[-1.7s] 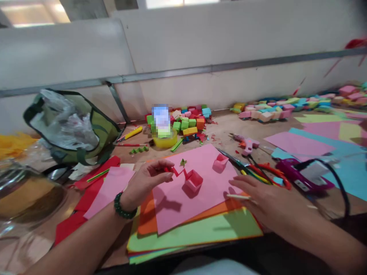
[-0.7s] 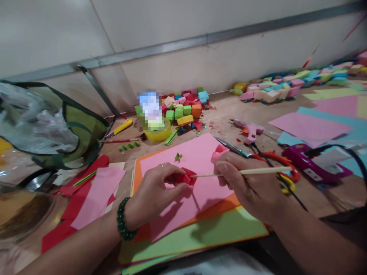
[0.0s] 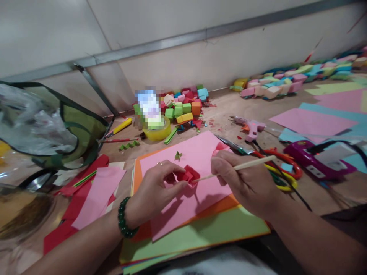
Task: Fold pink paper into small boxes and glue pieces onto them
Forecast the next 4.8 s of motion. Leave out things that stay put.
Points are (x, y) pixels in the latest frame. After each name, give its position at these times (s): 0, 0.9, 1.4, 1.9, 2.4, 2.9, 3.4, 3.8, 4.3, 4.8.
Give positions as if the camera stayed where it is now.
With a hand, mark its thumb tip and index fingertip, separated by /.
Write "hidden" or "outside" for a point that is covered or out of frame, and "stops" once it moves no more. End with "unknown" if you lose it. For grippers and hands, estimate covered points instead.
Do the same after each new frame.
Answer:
wooden skewer: (234, 169) (259, 177) (232, 171) (232, 166) (231, 167) (234, 166) (229, 183) (212, 189) stops
larger pink paper box: (191, 176) (191, 176) (191, 176) (191, 176) (191, 176) (191, 176) (189, 180) (182, 180) (181, 178) (172, 187)
red zigzag paper strip: (186, 178) (190, 181) (190, 182) (191, 182) (191, 182) (189, 180) (181, 180) (175, 183) (177, 185) (176, 208)
left hand: (186, 180)/(188, 174) (198, 184)/(201, 179) (196, 184)/(201, 179) (195, 185)/(200, 179) (194, 185)/(200, 179) (196, 186)/(200, 177) (194, 189)/(190, 157) (180, 195)/(183, 157) (182, 195)/(179, 170) (174, 198)/(182, 206)
right hand: (215, 161)/(220, 179) (225, 163)/(230, 184) (211, 161)/(217, 179) (213, 156)/(217, 175) (210, 157)/(217, 177) (209, 156)/(216, 176) (227, 177)/(219, 178) (228, 186)/(207, 179) (186, 187)/(185, 188) (191, 206)/(186, 209)

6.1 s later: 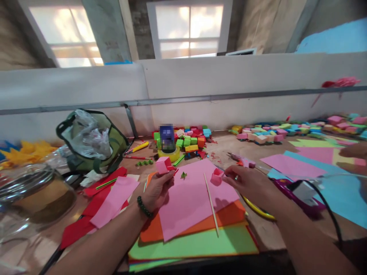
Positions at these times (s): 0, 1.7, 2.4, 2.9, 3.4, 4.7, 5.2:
pink hot glue gun: (245, 162) (264, 143) hidden hidden (204, 181) (249, 139) (240, 149)
left hand: (176, 171)/(175, 169) (170, 167)/(169, 167) (171, 168)/(172, 169) (174, 169)/(173, 170) (173, 169)/(172, 169) (176, 173)/(175, 170) (176, 174)/(174, 172)
right hand: (225, 176)/(227, 178) (249, 155)/(251, 156) unknown

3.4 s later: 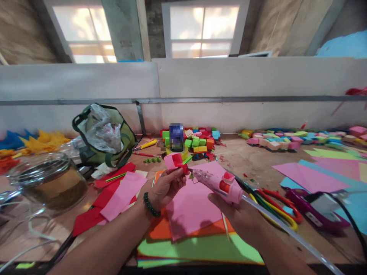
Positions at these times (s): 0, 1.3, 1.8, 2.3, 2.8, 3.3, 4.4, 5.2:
wooden skewer: (224, 220) (224, 220) (224, 220) (224, 220) (224, 220) (224, 220) (224, 220) (216, 199)
larger pink paper box: (173, 161) (175, 162) (175, 163) (181, 167) (199, 181) (184, 159) (175, 167) (198, 185)
smaller pink paper box: (228, 181) (228, 181) (228, 181) (228, 181) (228, 181) (228, 180) (197, 205) (203, 205)
red zigzag paper strip: (184, 169) (184, 169) (185, 170) (191, 175) (207, 195) (193, 171) (182, 181) (203, 201)
pink hot glue gun: (220, 185) (266, 145) (255, 154) (246, 162) stops
left hand: (185, 169)/(184, 169) (188, 174)/(186, 170) (188, 175)/(185, 173) (195, 180)/(193, 176) (207, 201)/(206, 187) (188, 167)/(186, 157) (176, 174)/(176, 169) (202, 194)/(199, 180)
right hand: (207, 193)/(203, 181) (251, 146)/(261, 162) unknown

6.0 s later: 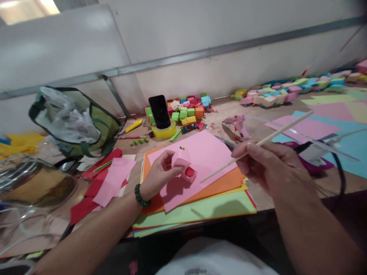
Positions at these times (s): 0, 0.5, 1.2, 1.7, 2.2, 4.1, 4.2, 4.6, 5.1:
wooden skewer: (255, 147) (223, 152) (253, 156) (250, 160) (246, 134) hidden hidden (190, 146) (201, 149)
larger pink paper box: (181, 160) (181, 159) (186, 161) (160, 143) (155, 143) (175, 162) (165, 157) (139, 137) (143, 139)
smaller pink paper box: (189, 176) (189, 176) (200, 180) (199, 158) (218, 136) hidden hidden (187, 153) (183, 177)
red zigzag paper strip: (189, 172) (188, 172) (195, 172) (174, 152) (170, 150) (181, 176) (171, 169) (148, 143) (156, 149)
left hand: (185, 167)/(181, 157) (185, 166)/(181, 157) (191, 167)/(184, 159) (164, 146)/(163, 142) (159, 146)/(160, 143) (170, 160)/(190, 158) (159, 157)/(181, 153) (136, 138)/(142, 136) (143, 144)/(144, 143)
right hand: (243, 145)/(233, 155) (214, 155)/(208, 162) (230, 158)/(221, 161) (234, 155)/(224, 152) (230, 126)/(221, 134) unknown

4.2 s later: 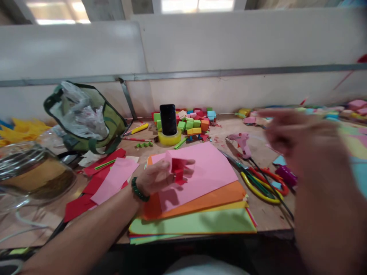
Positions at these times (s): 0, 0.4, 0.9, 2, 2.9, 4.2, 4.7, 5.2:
wooden skewer: hidden (195, 156) (208, 161) (181, 173) (192, 181) (242, 169) (249, 167) (226, 170)
larger pink paper box: (174, 163) (151, 140) (156, 143) (153, 141) (154, 142) (182, 168) (183, 172) (185, 175)
smaller pink paper box: hidden (191, 162) (186, 185) (187, 185) (184, 182) (189, 186) stops
red zigzag paper strip: (179, 176) (157, 148) (166, 155) (163, 150) (165, 153) (188, 180) (189, 183) (191, 186)
left hand: (170, 162)/(188, 162) (147, 141)/(153, 140) (155, 148)/(156, 147) (152, 144)/(153, 144) (152, 145)/(152, 146) (188, 174)/(180, 167) (188, 177)/(180, 170) (189, 181)/(181, 172)

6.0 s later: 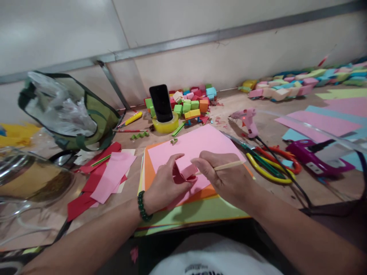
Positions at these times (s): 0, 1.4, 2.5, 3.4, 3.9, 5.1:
wooden skewer: (220, 168) (224, 176) (226, 184) (288, 177) hidden hidden
larger pink paper box: (186, 167) (187, 168) (187, 168) (185, 162) (172, 144) (182, 150)
left hand: (193, 182)/(186, 156) (194, 181)/(185, 156) (193, 181)/(186, 157) (190, 176)/(183, 151) (182, 154)/(181, 143) (175, 145)/(181, 144)
right hand: (194, 159)/(205, 175) (197, 164)/(210, 180) (198, 172)/(203, 183) (241, 157)/(245, 167) (208, 158)/(203, 137) (187, 144)/(188, 147)

